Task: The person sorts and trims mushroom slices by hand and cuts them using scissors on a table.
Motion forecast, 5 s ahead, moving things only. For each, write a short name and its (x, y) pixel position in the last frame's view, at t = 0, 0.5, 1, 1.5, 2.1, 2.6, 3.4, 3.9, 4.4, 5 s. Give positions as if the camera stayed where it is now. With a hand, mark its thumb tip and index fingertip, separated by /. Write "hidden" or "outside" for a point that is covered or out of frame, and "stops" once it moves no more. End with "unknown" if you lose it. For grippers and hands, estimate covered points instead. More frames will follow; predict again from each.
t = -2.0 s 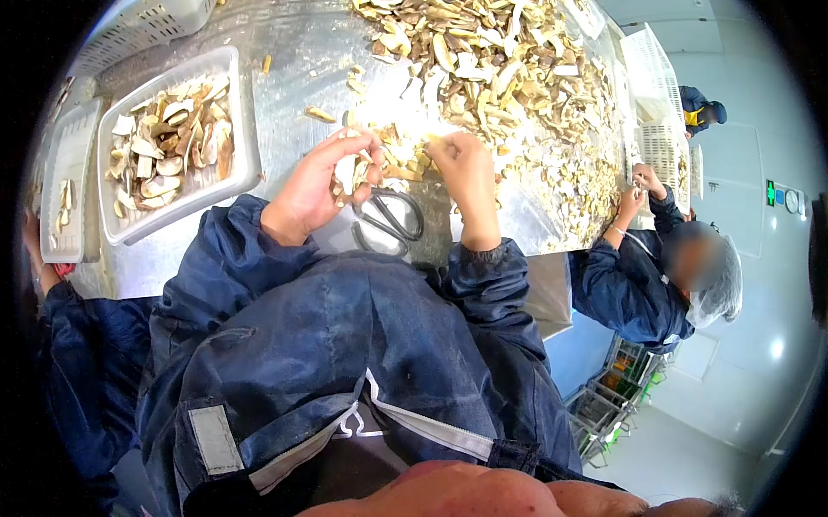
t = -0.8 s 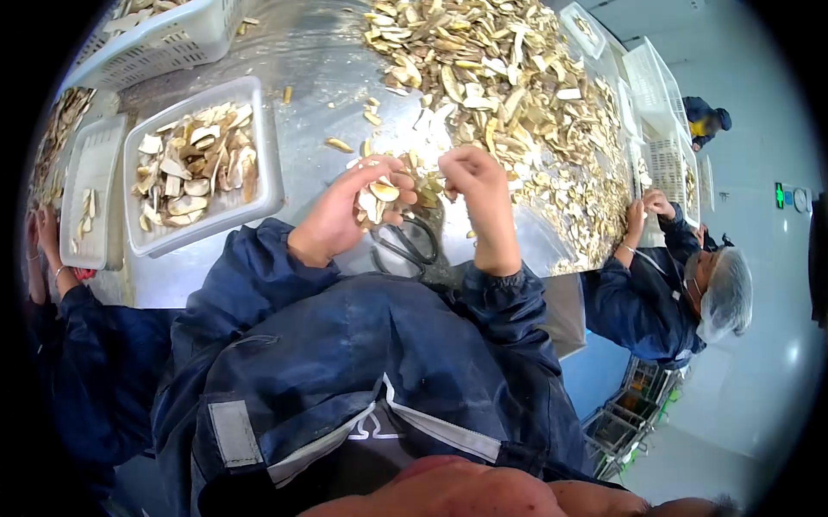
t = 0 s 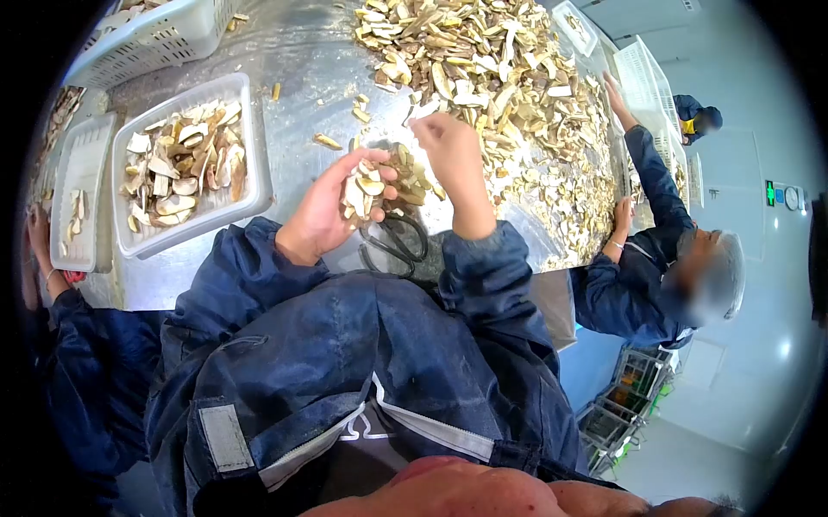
white mushroom slice: (420, 114) (385, 158) hidden hidden hidden hidden hidden hidden hidden hidden
left hand: (359, 155)/(384, 159) (348, 145)/(380, 152) (350, 150)/(371, 160) (336, 142)/(371, 147) (349, 152)/(367, 153) (354, 153)/(361, 148) (361, 156)/(365, 154) (365, 157)/(366, 156) (353, 152)/(353, 149) (352, 154)/(358, 145)
right hand: (413, 125)/(419, 130) (400, 160)/(396, 166) (422, 115)/(435, 116) (388, 117)/(388, 118) (399, 110)/(396, 115) (371, 145)/(364, 149) (378, 154)/(374, 155) (381, 149)/(375, 154) (424, 165)/(429, 176) (404, 127)/(413, 122)

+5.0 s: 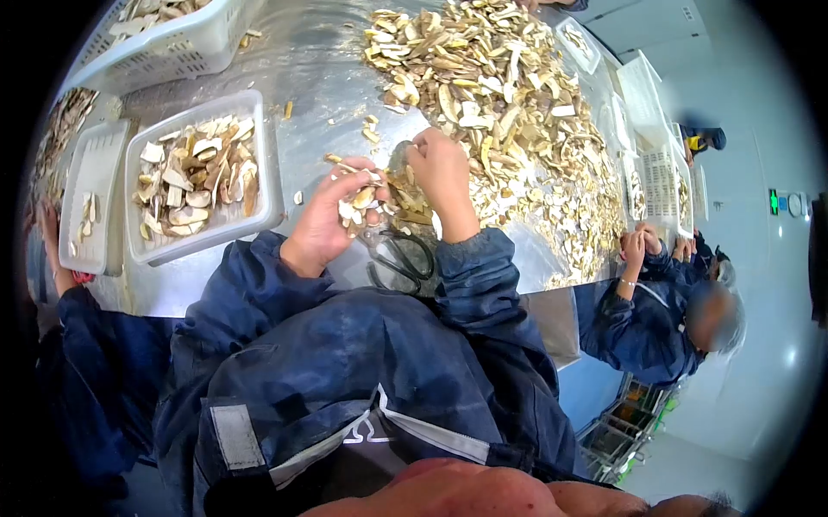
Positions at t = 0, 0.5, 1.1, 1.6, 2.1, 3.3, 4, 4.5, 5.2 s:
handful of dried mushroom slices: (361, 204) (358, 198) (355, 202) (363, 215) (364, 216) (364, 224) (220, 199) hidden hidden
broad cream mushroom slice: hidden (403, 94) (388, 144) (387, 171) (386, 174) hidden hidden hidden hidden
left hand: (362, 174)/(368, 166) (344, 159)/(370, 164) (349, 162)/(371, 162) (372, 178)/(380, 179) (374, 178)/(379, 179) (372, 182)/(373, 183) (211, 164)/(214, 163) (172, 155)/(162, 135) (217, 160)/(199, 123)
right hand: (411, 148)/(420, 143) (401, 98)/(416, 90) (396, 134)/(390, 133) (397, 155)/(390, 163) (392, 154)/(395, 169) (388, 208)/(390, 208) (437, 231)/(439, 223) (470, 256)/(472, 254) (476, 267)/(478, 265)

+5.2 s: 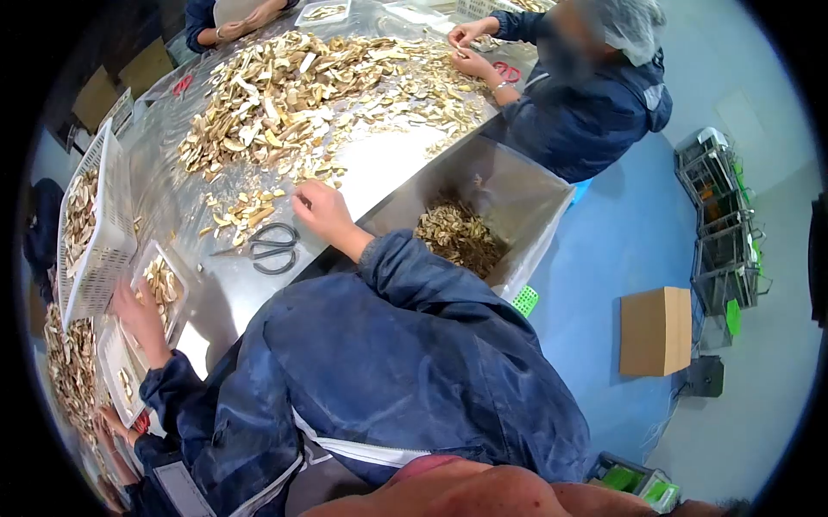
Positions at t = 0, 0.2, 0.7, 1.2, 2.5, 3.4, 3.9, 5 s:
left hand: (143, 279)/(125, 269) (275, 251)/(266, 226) (239, 330)/(225, 311) (245, 328)/(231, 310) (249, 403)/(242, 394) (242, 387)/(244, 385) (138, 341)/(157, 315) (171, 376)/(166, 326)
right hand: (296, 199)/(299, 197) (297, 201)/(300, 198) (298, 209)/(297, 199) (298, 208)/(294, 201) (339, 291)/(333, 283) (253, 272)/(256, 269) (258, 240)/(258, 239) (261, 236)/(263, 236)

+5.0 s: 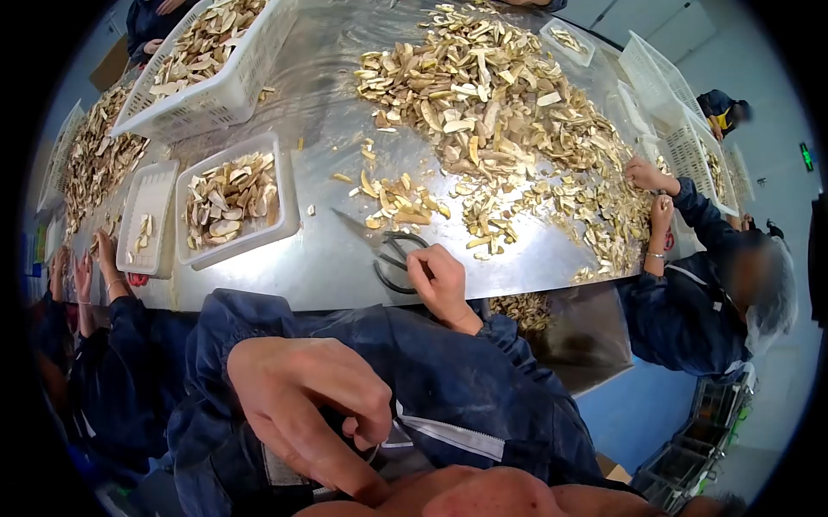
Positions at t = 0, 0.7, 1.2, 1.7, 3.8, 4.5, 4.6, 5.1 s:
left hand: (334, 489)/(362, 458) (314, 472)/(345, 485) (314, 478)/(345, 490) (308, 473)/(341, 484) (313, 478)/(345, 490) stops

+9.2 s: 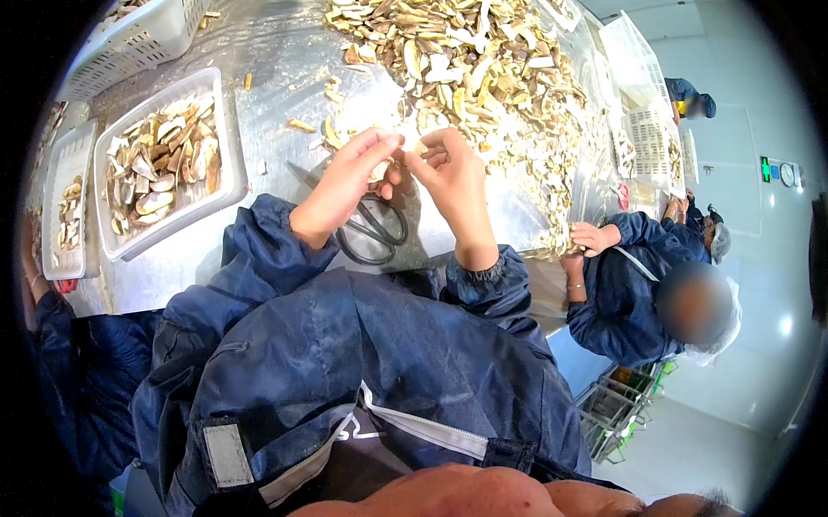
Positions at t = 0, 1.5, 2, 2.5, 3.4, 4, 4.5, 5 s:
left hand: (393, 140)/(403, 146) (397, 149)/(407, 167) (411, 165)/(412, 170) (410, 169)/(411, 176) (374, 143)/(383, 138) (381, 138)/(388, 142) (370, 136)/(381, 136) (365, 129)/(381, 134)
right hand: (412, 156)/(426, 147) (418, 164)/(418, 161) (416, 172)/(417, 177) (428, 180)/(429, 191) (428, 144)/(437, 139) (404, 144)/(408, 139) (429, 122)/(427, 121) (409, 108)/(417, 112)

